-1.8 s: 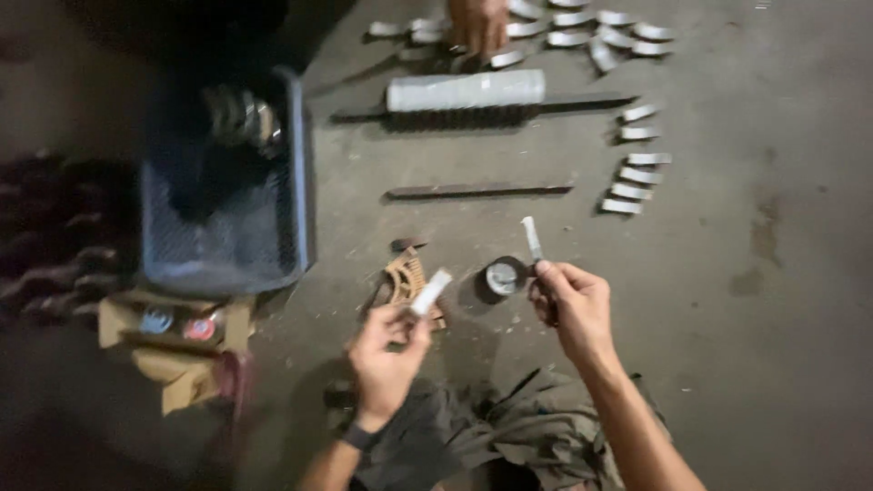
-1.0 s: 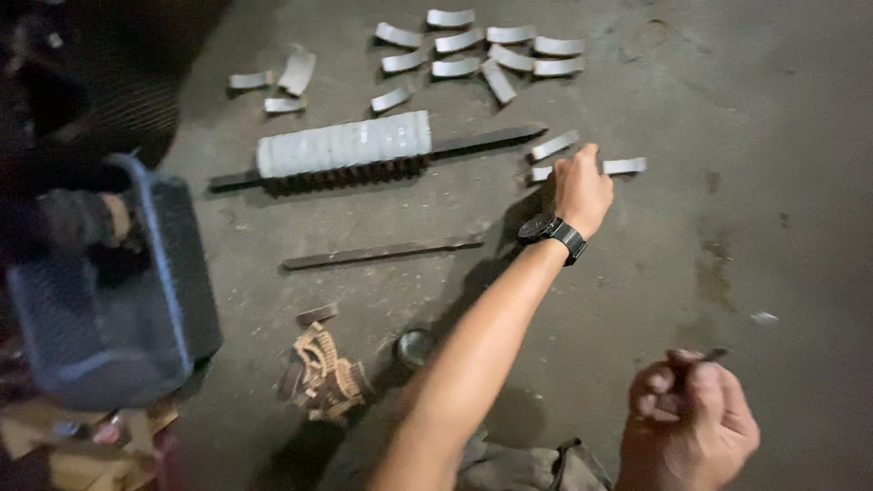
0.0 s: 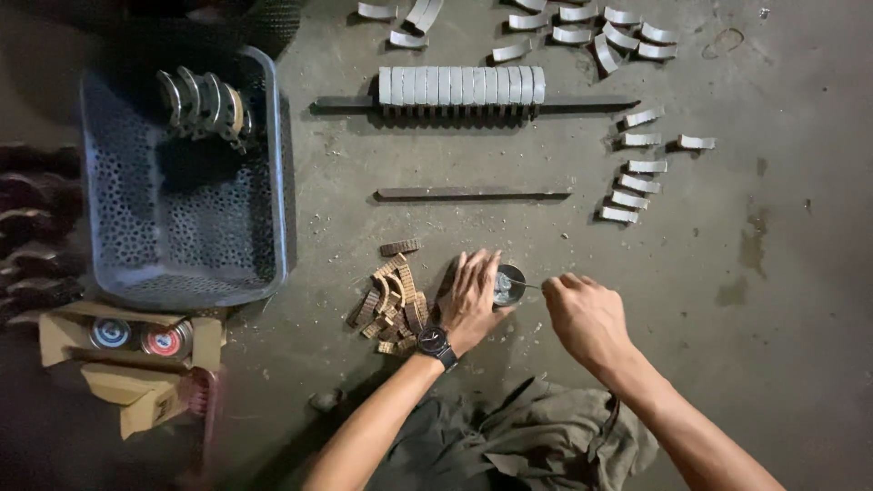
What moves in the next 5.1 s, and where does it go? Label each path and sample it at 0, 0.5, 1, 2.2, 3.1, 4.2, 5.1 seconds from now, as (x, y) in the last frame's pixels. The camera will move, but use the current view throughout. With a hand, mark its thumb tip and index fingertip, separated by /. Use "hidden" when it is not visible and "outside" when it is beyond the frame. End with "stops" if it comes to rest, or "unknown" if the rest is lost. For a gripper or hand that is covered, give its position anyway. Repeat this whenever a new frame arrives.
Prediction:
metal spatula: (532, 286) (525, 283) (509, 301) (509, 299) (490, 319) (521, 304) (493, 295)
small round tin of adhesive: (506, 285) (499, 287) (491, 284) (479, 280) stops
curved brake lining: (400, 247) (400, 247) (400, 247) (365, 272) (444, 327) (449, 350) (483, 357)
left hand: (519, 311)/(494, 251) (487, 311)/(494, 263) (499, 313)/(477, 255) (378, 274)/(370, 256) (446, 352)/(421, 352) (426, 347)/(430, 326) (459, 378)/(445, 353)
right hand: (549, 295)/(550, 290) (550, 303)/(535, 282) (526, 309)/(522, 318) (519, 312)/(518, 304) (510, 339)/(502, 334) (533, 333)/(528, 317) (502, 320)/(498, 308)

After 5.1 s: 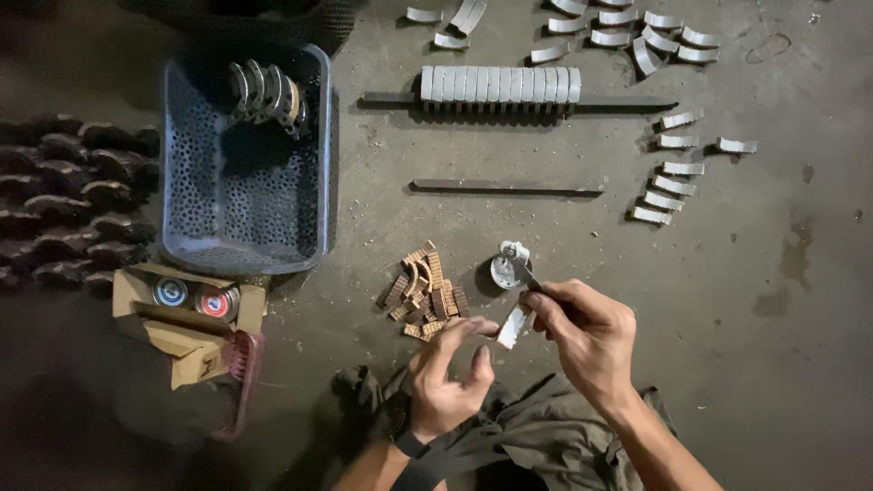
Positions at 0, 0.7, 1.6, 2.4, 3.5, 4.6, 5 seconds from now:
metal spatula: (527, 276) (505, 313) (568, 275) (512, 289) (527, 284) (514, 299) (508, 307)
curved brake lining: (514, 325) (485, 298) (485, 302) (760, 159) (734, 163) stops
curved brake lining: hidden hidden hidden hidden (427, 254) (469, 292) (481, 304)
left hand: (490, 350)/(478, 324) (480, 332)/(454, 329) (474, 341)/(456, 327) (742, 169)/(739, 158) (422, 250)/(423, 248) (462, 326)/(446, 320) (478, 340)/(455, 331)
right hand: (534, 299)/(530, 288) (526, 332)/(517, 329) (578, 296)/(577, 291) (528, 302)/(537, 291) (537, 298)/(546, 285) (530, 321)/(522, 325) (527, 325)/(528, 319)

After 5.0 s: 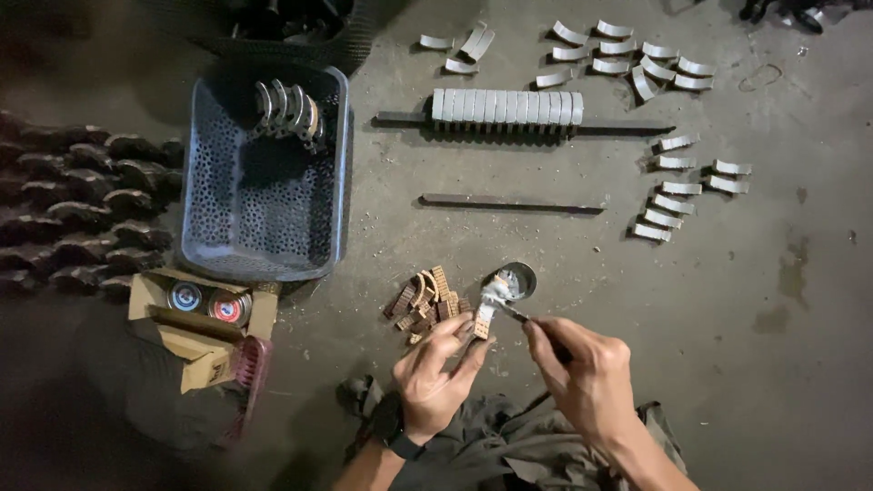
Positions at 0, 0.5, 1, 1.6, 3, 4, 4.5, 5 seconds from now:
metal spatula: (514, 312) (584, 276) (519, 305) (516, 286) (563, 269) (541, 293) (534, 301) (560, 292)
curved brake lining: (488, 308) (483, 312) (479, 308) (502, 336) (491, 307) (723, 201) stops
left hand: (486, 343)/(464, 334) (460, 331)/(456, 306) (468, 325)/(458, 301) (497, 340)/(490, 300) (478, 341)/(461, 327) (674, 178)/(680, 162) (419, 281)/(416, 276) (418, 304)/(413, 295)
right hand: (532, 330)/(533, 324) (593, 300)/(589, 288) (543, 320)/(544, 311) (525, 318)/(521, 309) (572, 291)/(569, 286) (546, 307)/(553, 297) (540, 310)/(547, 298) (565, 303)/(575, 293)

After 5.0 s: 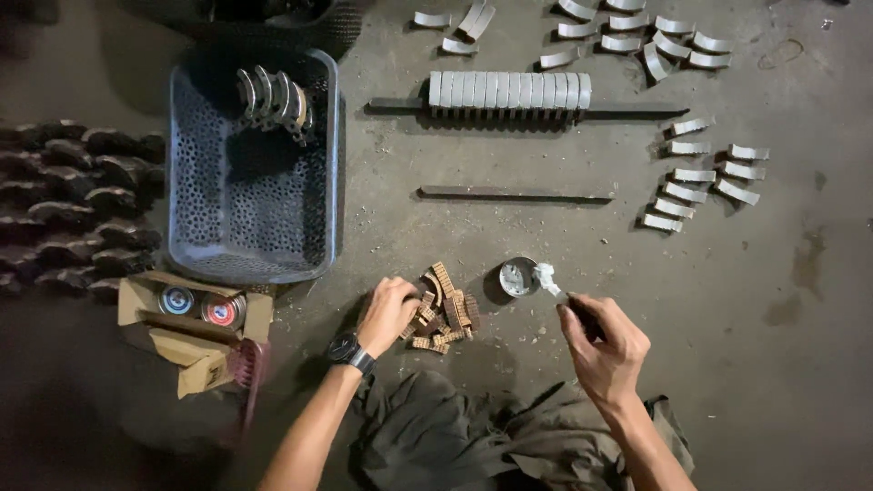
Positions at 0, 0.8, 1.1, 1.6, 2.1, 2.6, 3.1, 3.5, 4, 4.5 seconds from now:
metal spatula: (561, 295) (529, 313) (536, 305) (507, 317) (517, 314) (556, 284) (516, 277) (493, 320) (500, 328) (531, 287)
curved brake lining: (416, 296) (398, 301) (408, 294) (480, 312) (486, 314) (487, 343) (503, 329) (484, 308) (479, 305) (490, 320)
left hand: (415, 302)/(409, 293) (388, 313)/(382, 296) (403, 320)/(394, 303) (480, 344)/(456, 341) (483, 344)/(466, 340) (459, 324)/(468, 303) (495, 354)/(479, 331) (480, 338)/(459, 328) (475, 329)/(454, 326) (481, 341)/(462, 340)
right hand: (566, 306)/(576, 296) (537, 323)/(545, 312) (551, 319)/(545, 313) (526, 333)/(518, 340) (530, 333)/(533, 329) (573, 305)/(566, 291) (530, 306)/(524, 294) (513, 340)/(503, 348) (523, 348)/(518, 337) (542, 313)/(541, 307)

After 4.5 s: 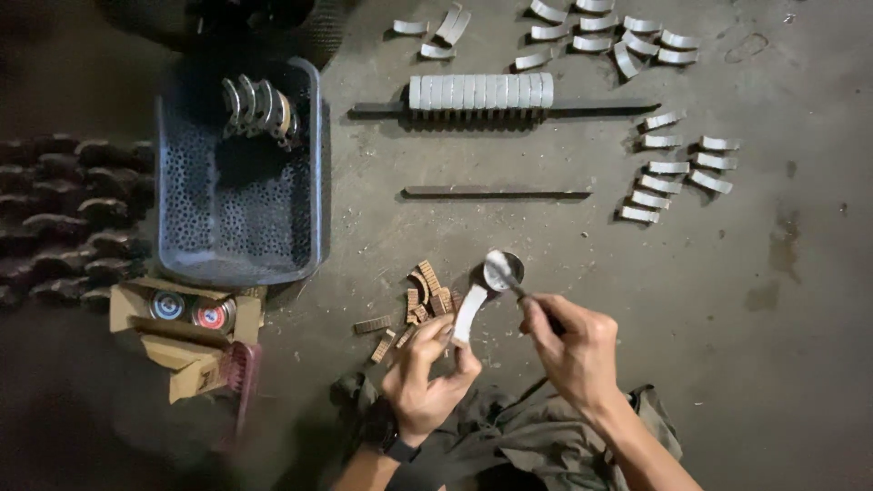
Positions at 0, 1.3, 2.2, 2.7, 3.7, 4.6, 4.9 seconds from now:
metal spatula: (513, 284) (520, 302) (496, 292) (489, 303) (502, 282) (484, 276) (495, 300)
curved brake lining: (468, 315) (697, 209) stops
curved brake lining: hidden hidden (404, 285) (428, 288) (458, 305) (465, 321) (440, 309)
left hand: (464, 337)/(445, 336) (584, 197)/(586, 188) (399, 294)/(391, 279) (428, 316)/(414, 304) (463, 337)/(438, 333) (460, 344)/(447, 321) (442, 334)/(422, 316)
right hand: (523, 308)/(523, 302) (519, 310)/(527, 299) (501, 300)/(508, 289) (509, 318)/(497, 324) (518, 305)/(521, 300) (494, 302)/(492, 293) (512, 313)/(500, 314)

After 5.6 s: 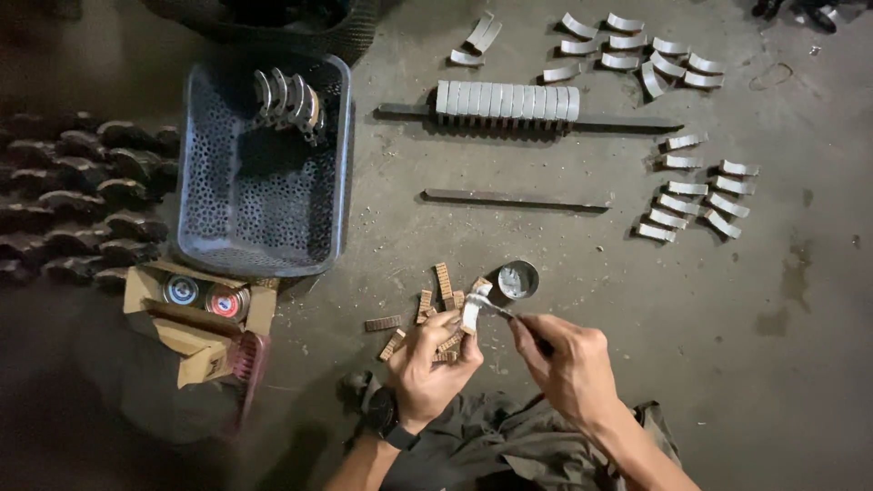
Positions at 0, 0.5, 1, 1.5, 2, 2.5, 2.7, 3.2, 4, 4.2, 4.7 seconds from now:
metal spatula: (501, 311) (560, 280) (541, 282) (526, 284) (529, 288) (503, 306) (488, 313) (496, 308) (469, 285) (493, 261) (478, 310)
curved brake lining: (475, 306) (472, 297) (661, 240) (636, 242) stops
curved brake lining: (443, 281) (443, 281) (443, 281) (443, 281) (447, 276) (451, 283) (476, 293) (474, 294) (472, 338) (480, 316) (467, 292)
left hand: (474, 334)/(455, 325) (461, 326)/(448, 311) (644, 242)/(644, 232) (468, 213)/(468, 200) (427, 263)/(436, 259) (443, 315)/(426, 300) (470, 329)/(456, 314) (471, 324)/(453, 318) (464, 307)/(486, 292) (473, 328)/(455, 287) (461, 324)/(446, 313)
right hand: (516, 332)/(516, 326) (572, 294)/(575, 290) (497, 324)/(506, 314) (534, 297)/(542, 287) (538, 298)/(544, 288) (521, 325)/(507, 327) (506, 328)/(495, 339) (513, 326)/(515, 320) (494, 308)/(485, 292) (503, 297)/(497, 284) (503, 324)/(493, 329)

